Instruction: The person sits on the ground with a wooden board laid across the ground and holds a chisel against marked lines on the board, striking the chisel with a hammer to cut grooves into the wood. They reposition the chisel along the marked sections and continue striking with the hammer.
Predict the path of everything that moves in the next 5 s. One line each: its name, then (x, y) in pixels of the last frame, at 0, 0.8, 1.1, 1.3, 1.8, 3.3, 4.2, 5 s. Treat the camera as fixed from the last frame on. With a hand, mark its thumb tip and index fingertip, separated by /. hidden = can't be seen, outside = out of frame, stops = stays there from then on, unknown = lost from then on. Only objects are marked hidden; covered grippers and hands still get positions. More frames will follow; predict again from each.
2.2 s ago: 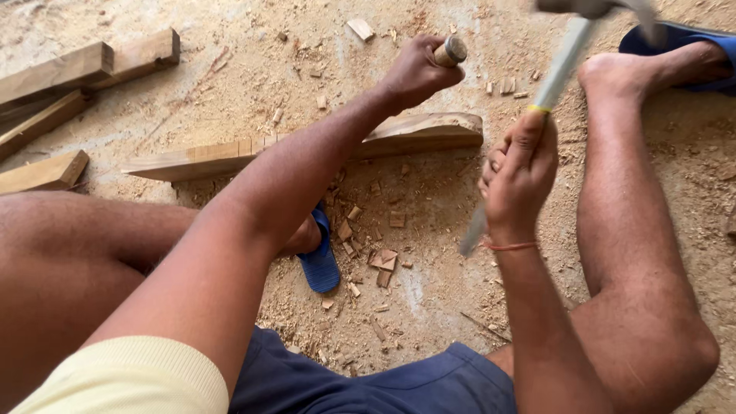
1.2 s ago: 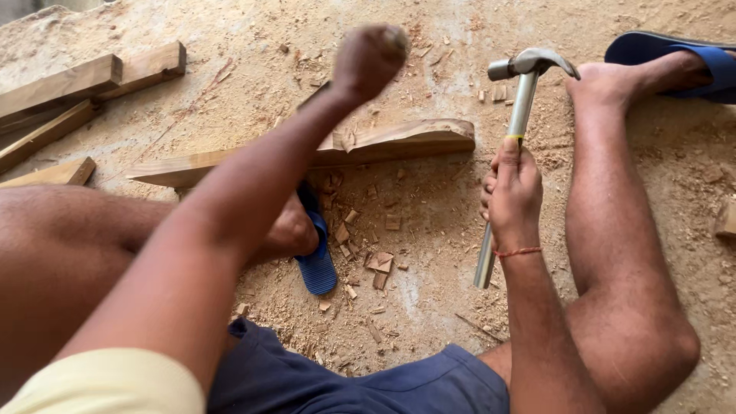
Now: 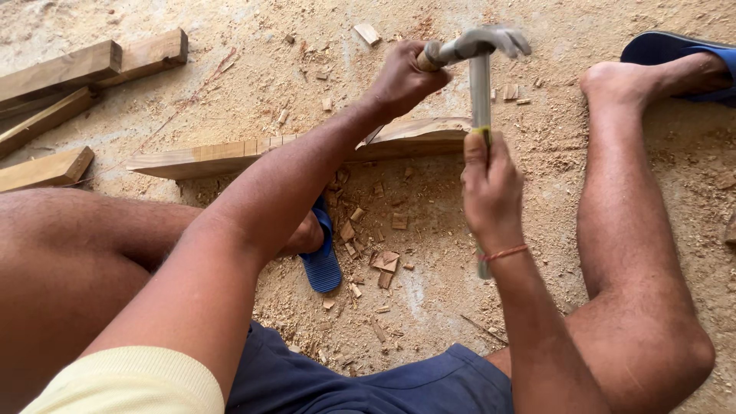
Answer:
steel claw hammer: (481, 121) (549, 117) (568, 115) (522, 118) (512, 132) (504, 109) (535, 113) (509, 141)
wooden-handled chisel: (405, 85) (421, 91) (430, 92) (431, 93) (429, 97) (408, 87) (427, 90) (398, 3)
left hand: (446, 69)/(436, 75) (461, 85)/(459, 84) (464, 87)/(462, 88) (466, 91)/(466, 89) (458, 102)/(461, 99) (450, 74)/(442, 76) (459, 93)/(454, 90) (412, 29)/(416, 16)
right hand: (491, 138)/(476, 146) (528, 134)/(500, 152) (551, 132)/(515, 154) (522, 133)/(497, 156) (506, 140)/(489, 169) (498, 126)/(480, 145) (528, 125)/(500, 150) (507, 146)/(488, 172)

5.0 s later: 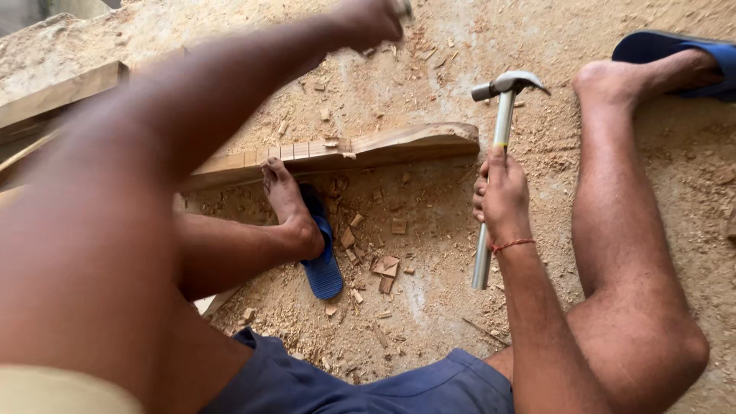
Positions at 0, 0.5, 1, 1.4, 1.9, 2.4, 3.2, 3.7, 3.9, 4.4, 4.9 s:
steel claw hammer: (500, 143) (492, 150) (487, 149) (483, 153) (469, 160) (485, 154) (503, 132) (478, 130) (501, 129) (519, 131) (474, 118)
wooden-handled chisel: (389, 14) (393, 78) (319, 97) (291, 133) (290, 136) (390, 82) (391, 108) (400, 106) (400, 105) (399, 100) (395, 104)
left hand: (403, 38)/(407, 25) (445, 66)/(430, 73) (386, 119)/(360, 128) (337, 157)/(328, 151) (338, 159)/(325, 153) (446, 66)/(419, 80) (437, 99)/(424, 100) (441, 99)/(432, 97) (444, 97)/(436, 97) (440, 89)/(434, 90) (436, 96)/(423, 96)
right hand: (498, 147)/(482, 174) (488, 158)/(476, 184) (485, 156)/(474, 180) (480, 160)/(471, 184) (462, 168)/(459, 189) (476, 163)/(472, 183) (495, 148)/(480, 163) (481, 144)/(466, 160) (487, 142)/(469, 160) (514, 145)/(497, 162) (471, 138)/(460, 157)

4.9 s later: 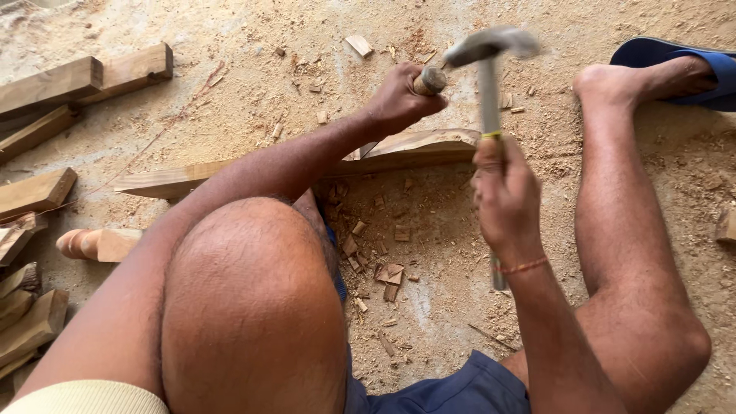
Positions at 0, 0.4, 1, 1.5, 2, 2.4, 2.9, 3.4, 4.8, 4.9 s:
steel claw hammer: (491, 130) (546, 140) (554, 144) (542, 144) (512, 158) (523, 156) (521, 146) (522, 138) (519, 161) (524, 160)
wooden-handled chisel: (400, 110) (410, 112) (427, 114) (429, 116) (424, 121) (406, 96) (396, 108) (402, 114) (426, 124) (422, 119)
left hand: (442, 103)/(428, 103) (453, 104)/(449, 103) (456, 114)/(461, 108) (456, 121)/(462, 113) (452, 127)/(455, 121) (458, 81)/(442, 87) (447, 94)/(429, 99) (448, 108)/(439, 105) (455, 129)/(459, 125) (454, 120)/(456, 117)
right hand: (489, 151)/(474, 168) (531, 151)/(508, 171) (547, 154)/(514, 173) (537, 154)/(511, 173) (515, 165)/(496, 189) (524, 163)/(503, 183) (522, 156)/(503, 177) (510, 154)/(489, 165) (521, 167)/(499, 185) (527, 167)/(505, 185)

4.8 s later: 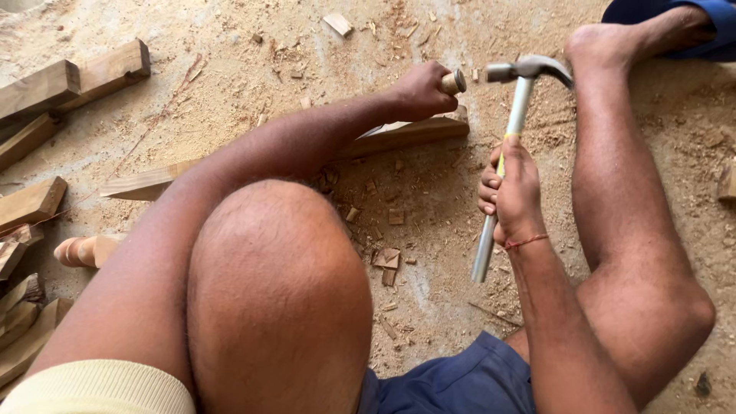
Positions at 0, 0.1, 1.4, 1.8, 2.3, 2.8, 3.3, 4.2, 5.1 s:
steel claw hammer: (513, 133) (518, 132) (497, 118) (509, 131) (473, 141) (431, 97) (261, 79) (214, 87) (245, 60)
wooden-handled chisel: (414, 102) (410, 97) (412, 90) (384, 85) (276, 72) (274, 107) (273, 115) (273, 119) (258, 113)
left hand: (445, 104)/(449, 100) (444, 96)/(445, 92) (441, 92)/(443, 90) (436, 70)/(428, 72) (269, 37)/(258, 16) (273, 79)/(268, 91) (268, 89)/(270, 92) (258, 95)/(256, 92) (241, 80)/(235, 95)
right hand: (515, 139)/(494, 160) (522, 140)/(499, 160) (496, 128)/(478, 154) (508, 142)/(487, 163) (473, 152)/(465, 171) (420, 112)/(429, 131) (268, 94)/(307, 99) (214, 103)/(257, 104) (242, 83)/(286, 90)

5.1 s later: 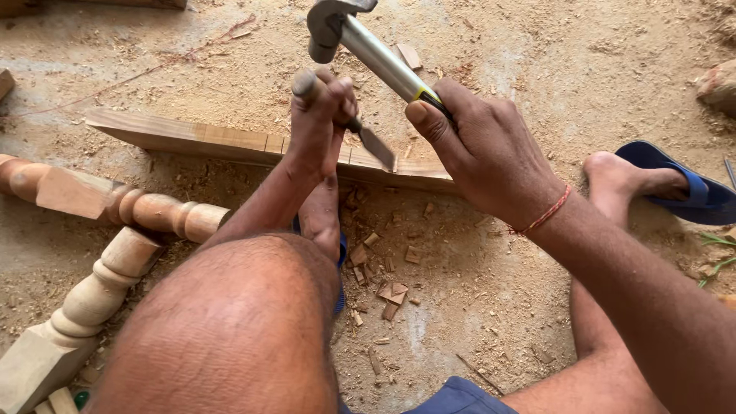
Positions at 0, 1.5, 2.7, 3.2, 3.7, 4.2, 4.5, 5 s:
steel claw hammer: (419, 92) (444, 102) (428, 106) (409, 106) (384, 103) (393, 106) (508, 188) (547, 260)
wooden-handled chisel: (350, 123) (344, 117) (352, 122) (370, 130) (362, 128) (363, 128) (354, 101) (441, 108)
left hand: (348, 86)/(335, 97) (330, 80)/(316, 93) (352, 82)/(341, 96) (384, 103)/(383, 107) (368, 100)/(366, 101) (366, 97)/(366, 104) (332, 55)/(324, 65) (491, 102)/(482, 66)
right hand: (415, 114)/(433, 130) (441, 120)/(453, 140) (423, 122)/(441, 143) (411, 131)/(433, 142) (381, 111)/(407, 125) (397, 121)/(418, 136) (503, 201)/(494, 227) (543, 264)/(523, 280)

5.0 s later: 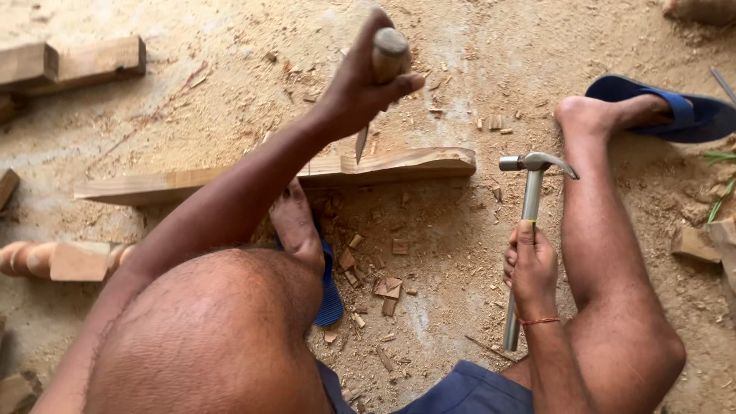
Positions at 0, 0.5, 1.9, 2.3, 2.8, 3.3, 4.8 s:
steel claw hammer: (528, 219) (531, 221) (543, 194) (533, 190) (514, 191) (503, 210) (491, 230)
wooden-handled chisel: (375, 98) (422, 131) (403, 106) (413, 138) (418, 141) (279, 136) (271, 154)
left hand: (420, 78)/(401, 47) (477, 131)/(467, 130) (459, 94)/(451, 98) (454, 138)/(452, 133) (451, 146)/(450, 144) (333, 176)/(325, 166) (315, 167)/(308, 165)
right hand: (524, 224)/(511, 244) (524, 226)/(512, 245) (545, 200)/(521, 217) (535, 198)/(510, 210) (514, 197)/(491, 214) (499, 212)/(485, 233) (491, 219)/(483, 234)

